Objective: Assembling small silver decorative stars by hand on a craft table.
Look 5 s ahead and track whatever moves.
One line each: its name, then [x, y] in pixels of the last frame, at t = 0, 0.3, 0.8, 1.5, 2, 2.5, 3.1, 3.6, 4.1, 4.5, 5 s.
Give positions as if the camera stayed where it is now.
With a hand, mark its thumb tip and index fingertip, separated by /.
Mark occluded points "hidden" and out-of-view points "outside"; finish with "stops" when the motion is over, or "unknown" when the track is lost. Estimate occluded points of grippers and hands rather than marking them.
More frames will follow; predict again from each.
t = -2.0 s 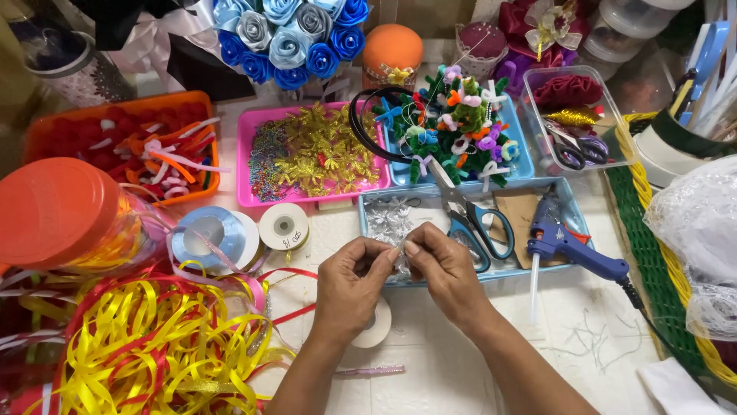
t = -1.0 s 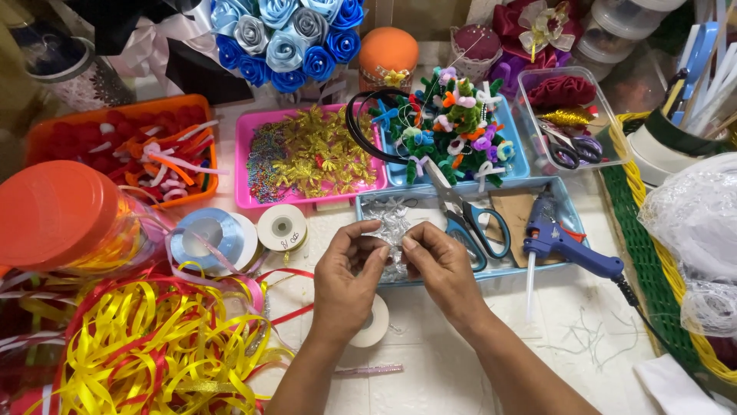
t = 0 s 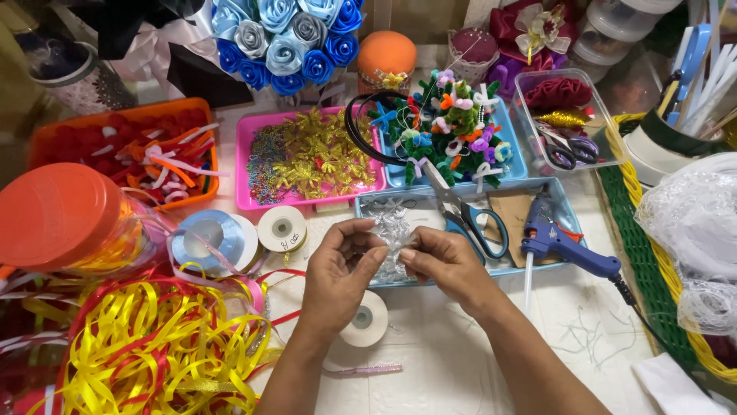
small silver ribbon star: [397, 244] [397, 248] [403, 266] [394, 245] [389, 249] [388, 243] hidden hidden hidden hidden hidden
white spool of silver ribbon: [362, 317] [362, 317] [362, 317] [362, 317] [362, 317] [362, 317] [362, 317] [362, 317] [362, 320] [343, 323] [340, 319]
thin silver ribbon strip: hidden hidden hidden hidden hidden hidden hidden hidden hidden [384, 334] [429, 303]
small gray thread spool: hidden hidden hidden hidden hidden hidden [344, 278] [344, 278] [351, 269] [343, 263] [333, 255]
left hand: [383, 251]/[372, 224] [390, 251]/[391, 248] [394, 262]/[394, 267] [382, 246]/[389, 242] [377, 244]/[383, 245] [381, 252]/[381, 231] [335, 226]/[337, 214] [306, 216]/[306, 205] [375, 345]/[370, 280] [345, 341]/[325, 259] [345, 331]/[335, 261]
right hand: [402, 253]/[404, 264] [392, 257]/[393, 272] [416, 264]/[404, 272] [399, 249]/[397, 264] [395, 254]/[392, 267] [402, 245]/[393, 259] [490, 241]/[483, 175] [427, 305]/[424, 203] [433, 298]/[380, 231] [378, 284]/[337, 268] [430, 287]/[411, 296]

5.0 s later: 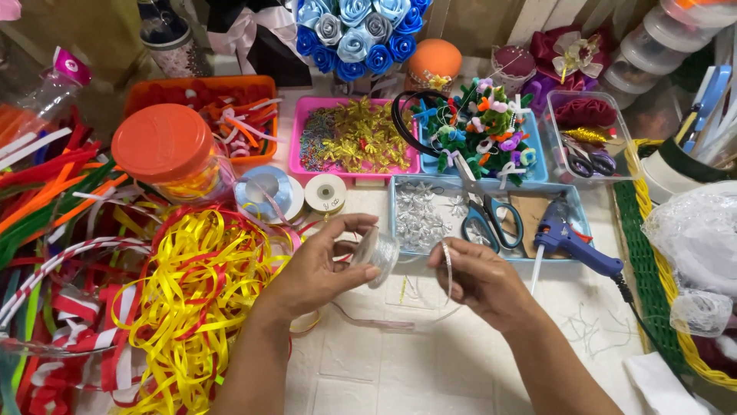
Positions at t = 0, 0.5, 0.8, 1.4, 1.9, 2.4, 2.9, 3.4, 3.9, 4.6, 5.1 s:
white spool of silver ribbon: [377, 256] [367, 239] [362, 254] stops
thin silver ribbon strip: [447, 267] [431, 252] [419, 242] [392, 216] [411, 231] [427, 244] [398, 218] [390, 212] [388, 207] [405, 202] [425, 188]
left hand: [377, 271]/[373, 217] [368, 264]/[381, 222] [376, 280]/[377, 229] [382, 217]/[387, 221] [334, 189]/[330, 157] [424, 251]/[438, 245] [382, 222]/[398, 217] [375, 218]/[390, 216] [382, 206]/[387, 215] [399, 202]/[408, 203] [420, 189]/[431, 177]
right hand: [450, 253]/[432, 260] [454, 244]/[434, 245] [457, 245]/[436, 248] [465, 245]/[441, 230] [444, 232]/[424, 219] [447, 240]/[440, 242] [422, 256]/[416, 250] [414, 286]/[404, 272] [397, 274]/[396, 278] [433, 253]/[433, 266] [428, 198]/[429, 208]

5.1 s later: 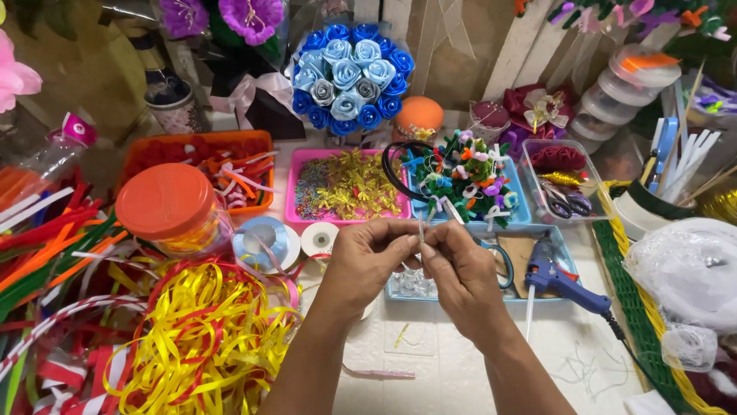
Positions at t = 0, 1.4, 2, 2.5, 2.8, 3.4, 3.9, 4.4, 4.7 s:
thin silver ribbon strip: [420, 237] [422, 237] [426, 235] [423, 243] [429, 242] [442, 251] [432, 245] stops
left hand: [416, 238]/[425, 227] [421, 247]/[429, 228] [421, 238]/[428, 231] [419, 237]/[426, 239] [425, 243]/[428, 246] [429, 247]/[439, 247] [428, 253]/[440, 244] [428, 256]/[438, 249] [422, 249]/[435, 242]
right hand: [424, 247]/[425, 257] [427, 242]/[430, 249] [429, 243]/[427, 246] [430, 248]/[427, 251] [448, 234]/[444, 239] [452, 240]/[452, 250] [438, 238]/[437, 243] [434, 239]/[432, 244] [439, 239]/[434, 229]

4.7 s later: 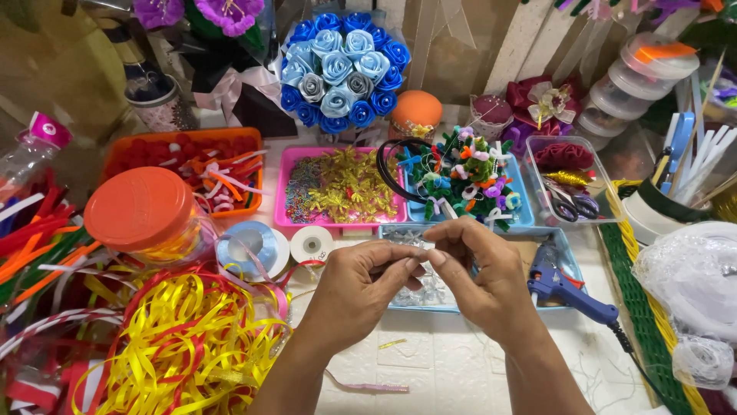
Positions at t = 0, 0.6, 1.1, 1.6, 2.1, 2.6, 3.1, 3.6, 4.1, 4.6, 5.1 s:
thin silver ribbon strip: [424, 255] [420, 259] [424, 259] [433, 258] [431, 258] [438, 258] [421, 315] [409, 334] [406, 336] [408, 321] [403, 320]
large blue-handled scissors: [451, 214] [451, 214] [451, 214] [451, 214] [451, 214] [451, 214] [451, 214] [451, 214] [451, 214] [451, 214] [464, 247]
left hand: [415, 262]/[430, 253] [421, 267]/[432, 270] [422, 266]/[434, 257] [421, 271]/[430, 267] [420, 271]/[429, 269] [415, 274]/[424, 271] [406, 323]/[412, 316] [407, 339]/[415, 332] [406, 339]/[413, 341] [398, 335]/[409, 334] [396, 331]/[406, 329]
right hand: [433, 252]/[428, 240] [421, 254]/[428, 260] [426, 251]/[432, 260] [439, 243]/[447, 255] [438, 245]/[447, 257] [463, 256]/[461, 265] [435, 321]/[440, 328] [412, 328]/[412, 330] [411, 328]/[415, 334] [456, 281]/[461, 279] [480, 273]/[480, 251]

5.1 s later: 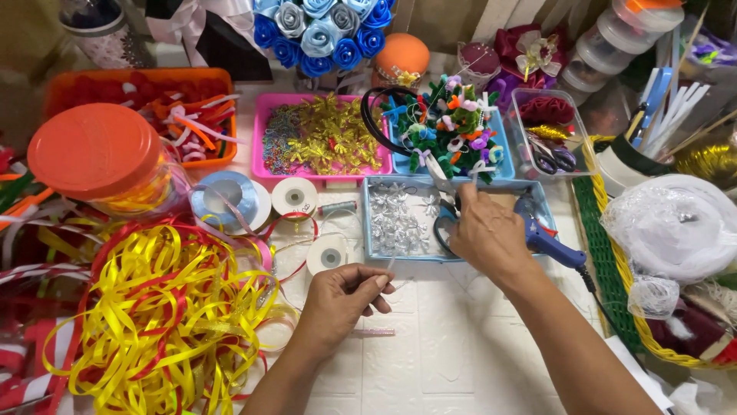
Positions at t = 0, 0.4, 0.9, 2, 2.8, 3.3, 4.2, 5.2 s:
thin silver ribbon strip: [389, 269] [388, 268] [386, 269] [388, 257] [414, 192] [420, 198] [442, 211] [447, 210]
large blue-handled scissors: [453, 196] [448, 199] [444, 201] [483, 181] stops
left hand: [383, 278]/[392, 277] [380, 277]/[390, 274] [380, 277]/[389, 270] [387, 257]/[394, 263] [400, 198]/[412, 183] [429, 209]/[427, 167] [441, 218]/[441, 225] [443, 223]/[444, 234]
right hand: [463, 224]/[463, 202] [457, 227]/[468, 218] [447, 219]/[455, 207] [402, 261]/[393, 258] [438, 195]/[425, 169] [442, 199]/[418, 194] [456, 201]/[446, 207] [462, 194]/[465, 198]

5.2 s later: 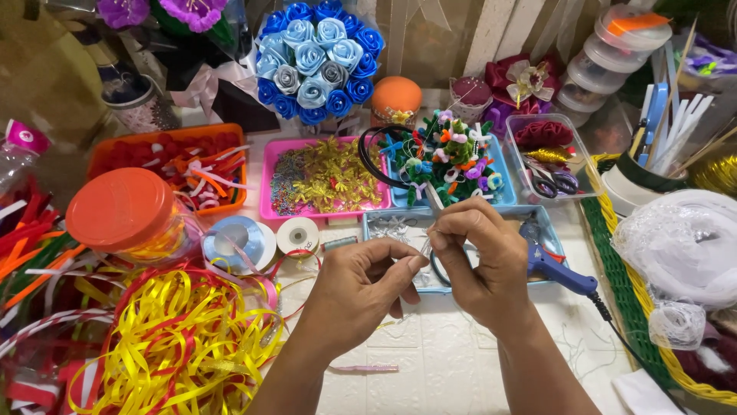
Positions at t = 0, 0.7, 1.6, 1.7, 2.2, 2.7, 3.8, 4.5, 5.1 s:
thin silver ribbon strip: [425, 248] [419, 253] [405, 251] [404, 251] [398, 251] [396, 236] [397, 236] [392, 234] [416, 231]
left hand: [423, 261]/[426, 270] [416, 260]/[418, 275] [403, 247]/[415, 247] [402, 247]/[414, 247] [393, 242]/[410, 244] [397, 255]/[405, 238] [391, 251]/[395, 198] [391, 248]/[399, 203] [416, 260]/[422, 255]
right hand: [436, 233]/[439, 236] [433, 239]/[428, 244] [415, 264]/[401, 255] [418, 263]/[402, 256] [412, 261]/[397, 250] [403, 300]/[388, 246] [395, 251]/[386, 236] [409, 240]/[401, 242] [415, 239]/[410, 241]

